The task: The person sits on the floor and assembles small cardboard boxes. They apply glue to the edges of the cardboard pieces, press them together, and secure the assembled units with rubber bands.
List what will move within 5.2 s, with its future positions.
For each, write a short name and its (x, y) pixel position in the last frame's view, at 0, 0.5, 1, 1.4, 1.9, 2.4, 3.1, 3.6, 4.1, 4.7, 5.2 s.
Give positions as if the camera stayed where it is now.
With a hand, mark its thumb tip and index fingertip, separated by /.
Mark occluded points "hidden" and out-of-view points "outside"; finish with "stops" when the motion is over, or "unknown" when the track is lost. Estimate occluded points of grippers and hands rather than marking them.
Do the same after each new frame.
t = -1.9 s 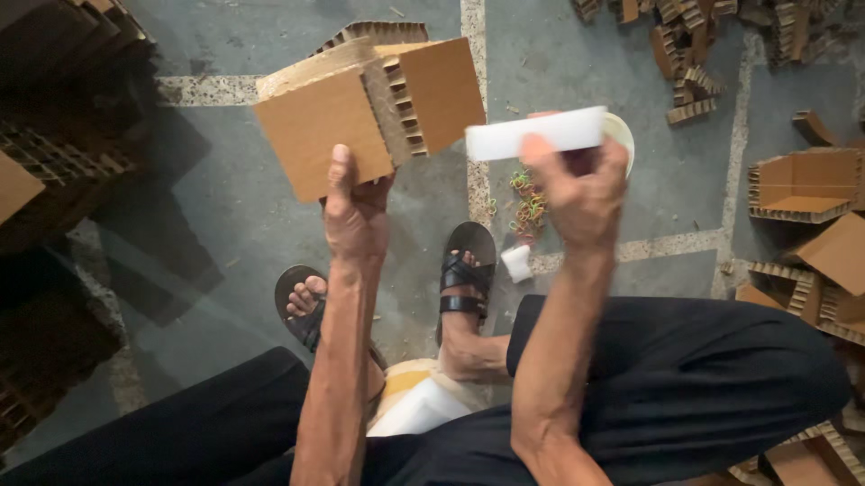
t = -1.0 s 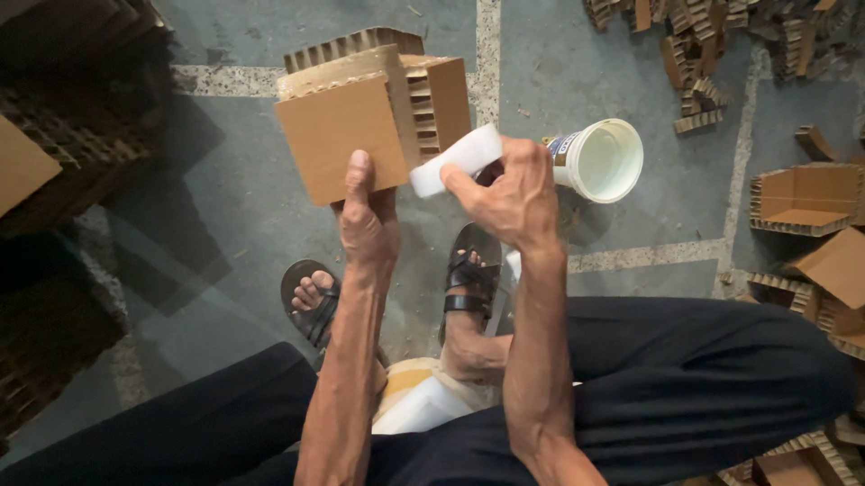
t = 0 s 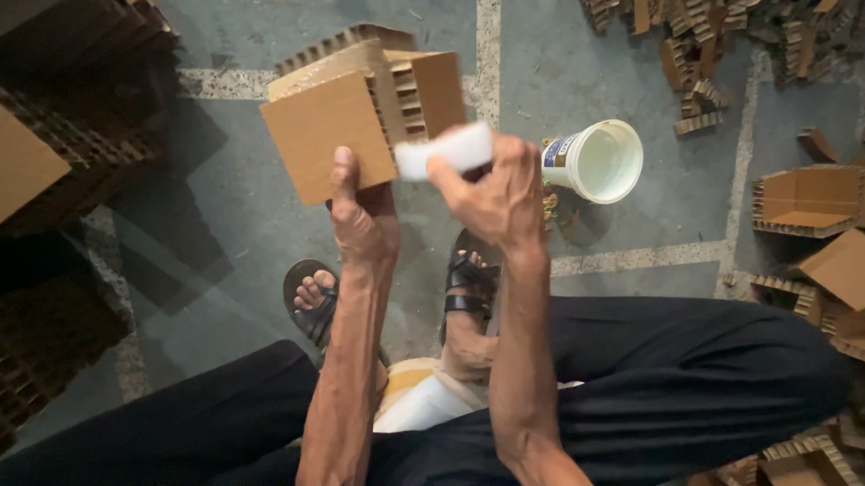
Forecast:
white foam glue applicator: (445, 151) (451, 163) (627, 173) (605, 163) (588, 170) (528, 155) (429, 176) (438, 199) (417, 197) (416, 178) (435, 164)
three-panel honeycomb cardboard piece: (365, 112) (360, 110) (394, 126) (381, 151) (376, 143) (393, 144) (406, 125) (425, 196) (387, 150) (393, 147) (404, 172)
left hand: (337, 154)/(351, 128) (336, 154)/(345, 125) (362, 173)/(344, 170) (337, 206)/(307, 211) (329, 193)/(319, 201) (362, 196)/(344, 214) (378, 184)/(357, 196) (405, 248)/(385, 258) (361, 202)/(339, 212) (367, 205)/(346, 217) (371, 222)/(360, 227)
right hand: (435, 158)/(442, 141) (443, 173)/(449, 159) (621, 168)/(638, 172) (598, 168)/(613, 165) (585, 172)/(595, 175) (529, 156)/(535, 158) (422, 176)/(431, 161) (428, 202)/(436, 188) (412, 201)/(422, 199) (409, 182)/(417, 170) (425, 165)/(434, 154)

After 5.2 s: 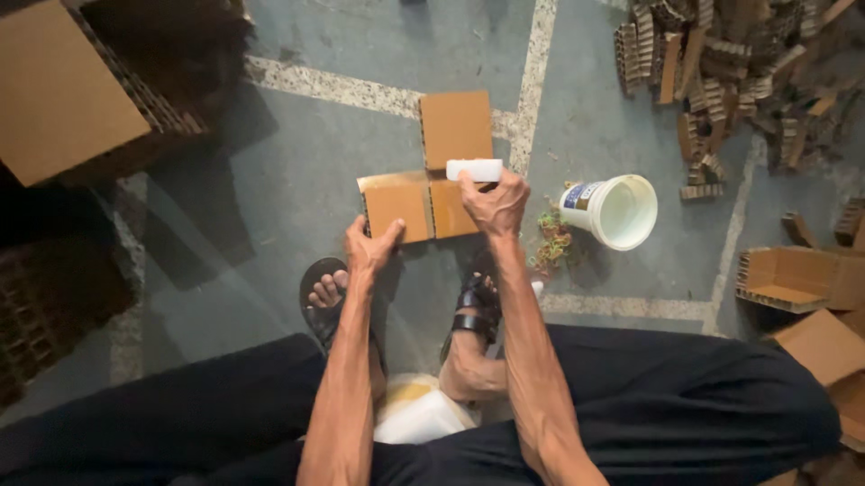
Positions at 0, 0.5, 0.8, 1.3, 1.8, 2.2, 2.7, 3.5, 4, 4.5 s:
white foam glue applicator: (474, 170) (452, 105) (449, 115) (462, 99) (454, 149) (453, 128) (650, 181) (621, 208) (462, 180) (448, 131)
three-panel honeycomb cardboard piece: (437, 175) (436, 186) (436, 184) (436, 184) (439, 182) (436, 178) (412, 139) (412, 139) (406, 144) (402, 145)
left hand: (399, 216)/(384, 220) (405, 226)/(392, 224) (403, 223)/(388, 221) (404, 223)/(387, 221) (403, 218)/(388, 212) (399, 216)/(381, 209) (371, 117)/(331, 53) (391, 215)/(378, 185) (392, 221)/(380, 195) (397, 224)/(386, 197)
right hand: (466, 169)/(474, 161) (447, 101)/(449, 105) (443, 118)/(446, 122) (455, 107)/(456, 101) (449, 156)/(451, 149) (444, 141)/(450, 133) (631, 178)/(652, 178) (626, 195)/(619, 207) (455, 183)/(466, 168) (444, 131)/(454, 123)

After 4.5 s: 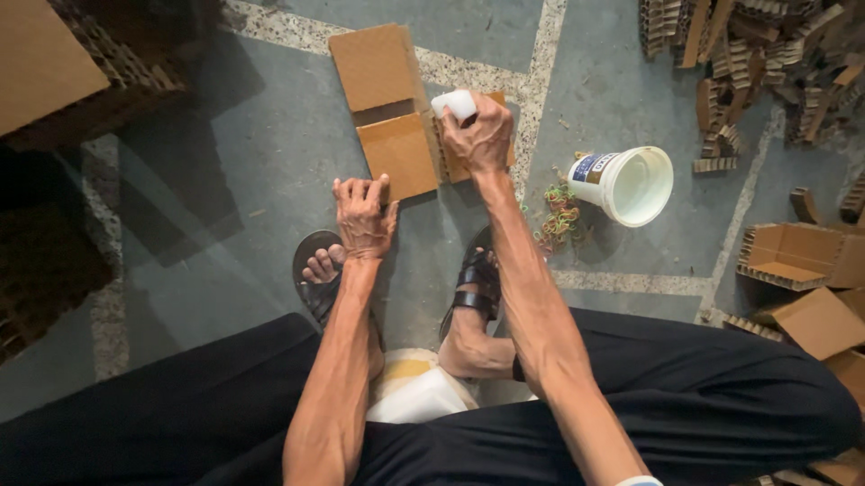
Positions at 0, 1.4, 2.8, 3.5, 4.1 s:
white foam glue applicator: (454, 105) (628, 174) (503, 163) (469, 122) (473, 108)
three-panel honeycomb cardboard piece: (406, 121) (537, 49) stops
right hand: (450, 105)/(460, 96) (621, 173)/(627, 170) (510, 166)/(511, 167) (466, 132)/(469, 128) (470, 127)/(475, 128)

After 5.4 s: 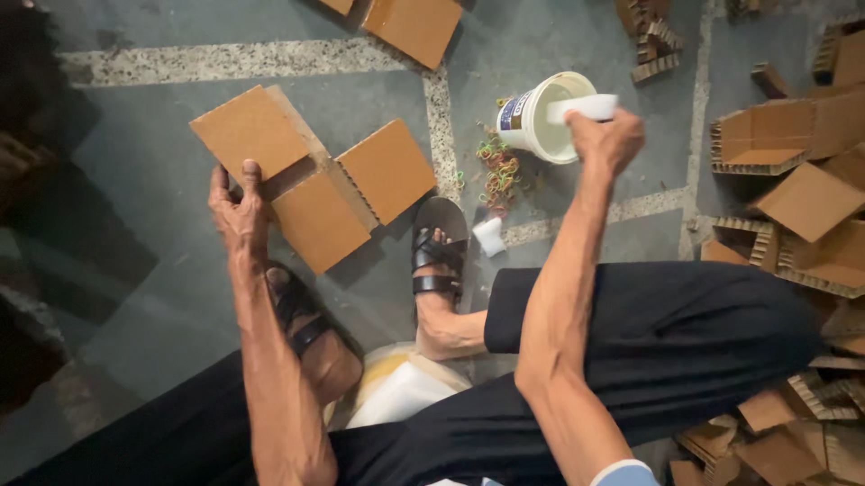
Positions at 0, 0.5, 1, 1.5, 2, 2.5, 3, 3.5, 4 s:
white foam glue applicator: (582, 109) (586, 106) (410, 131) (345, 63) (386, 142) (386, 151) (389, 127) (377, 107) (394, 61)
three-panel honeycomb cardboard piece: (314, 175) (310, 169) (337, 165) (331, 170) (334, 170) (334, 170) (337, 169) stops
left hand: (252, 163)/(242, 158) (249, 159)/(244, 151) (275, 148)/(270, 134) (287, 152)/(275, 131) (287, 153)/(275, 129) (286, 155)/(275, 130) (287, 155)/(277, 130) (289, 157)/(278, 132) (292, 158)/(286, 133)
right hand: (573, 110)/(594, 107) (583, 104)/(585, 112) (413, 136)/(416, 120) (338, 74)/(352, 55) (383, 142)/(385, 127) (383, 148)/(387, 132) (388, 128)/(393, 113) (372, 118)/(375, 102) (395, 55)/(397, 70)

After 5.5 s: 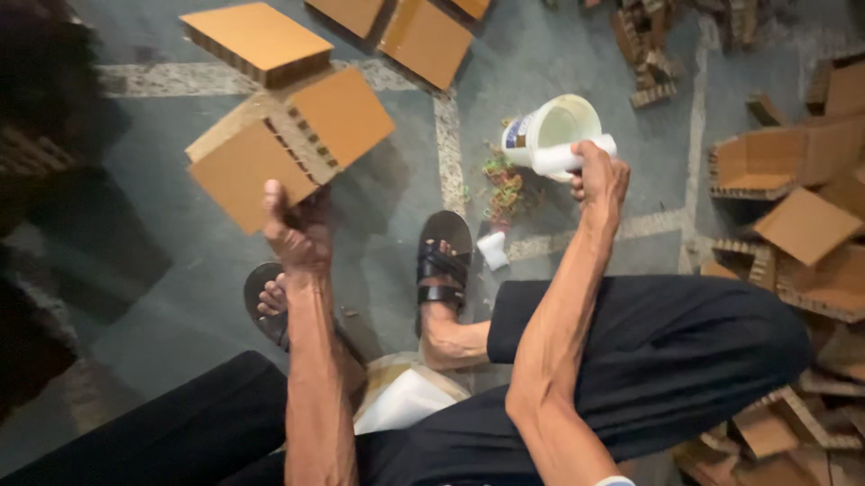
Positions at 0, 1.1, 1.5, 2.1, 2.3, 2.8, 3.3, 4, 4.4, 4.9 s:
white foam glue applicator: (574, 154) (361, 105) (389, 88) (543, 110) (611, 124) (606, 125) (413, 152) (316, 144) (347, 180) (325, 140)
three-panel honeycomb cardboard piece: (286, 115) (309, 109) (316, 110) (324, 118) (303, 143) (310, 138) (312, 136) (304, 137) (307, 141) (341, 168)
left hand: (270, 186)/(274, 163) (315, 176)/(316, 156) (311, 175)/(314, 153) (310, 187)/(308, 175) (298, 208)/(255, 216) (295, 212)/(284, 220) (310, 207)/(293, 220) (312, 206)/(293, 217) (310, 206)/(291, 216) (339, 234)/(316, 237)
right hand: (584, 139)/(579, 151) (354, 113)/(362, 100) (378, 106)/(388, 91) (531, 122)/(543, 118) (596, 123)/(617, 120) (597, 128)/(607, 133) (411, 158)/(419, 155) (310, 152)/(320, 134) (341, 185)/(353, 180) (315, 147)/(326, 141)

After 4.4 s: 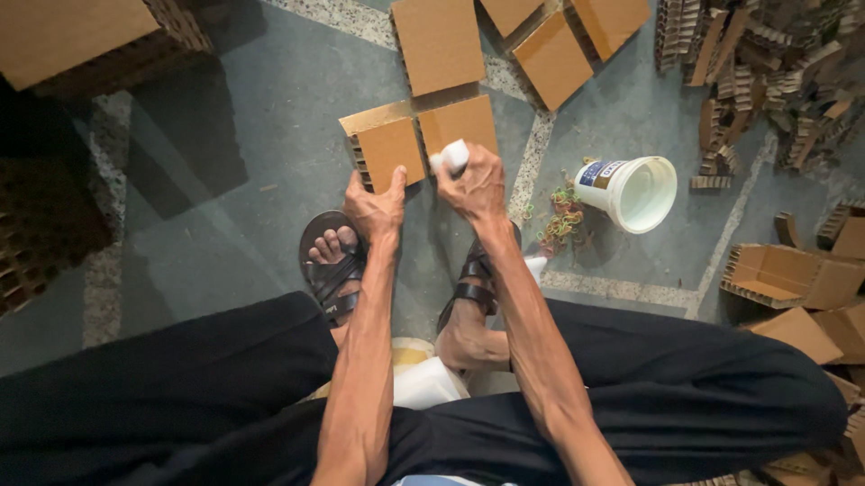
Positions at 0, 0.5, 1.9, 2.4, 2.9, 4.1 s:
white foam glue applicator: (450, 157) (462, 112) (485, 100) (459, 113) (482, 145) (445, 102)
three-panel honeycomb cardboard piece: (424, 108) (438, 145) (421, 142) (423, 124) stops
left hand: (402, 168)/(375, 171) (412, 205)/(385, 201) (367, 158)/(346, 120) (355, 102)/(342, 71) stops
right hand: (443, 160)/(455, 159) (452, 115)/(461, 113) (475, 106)/(481, 93) (454, 124)/(467, 116) (480, 157)/(483, 150) (438, 112)/(448, 101)

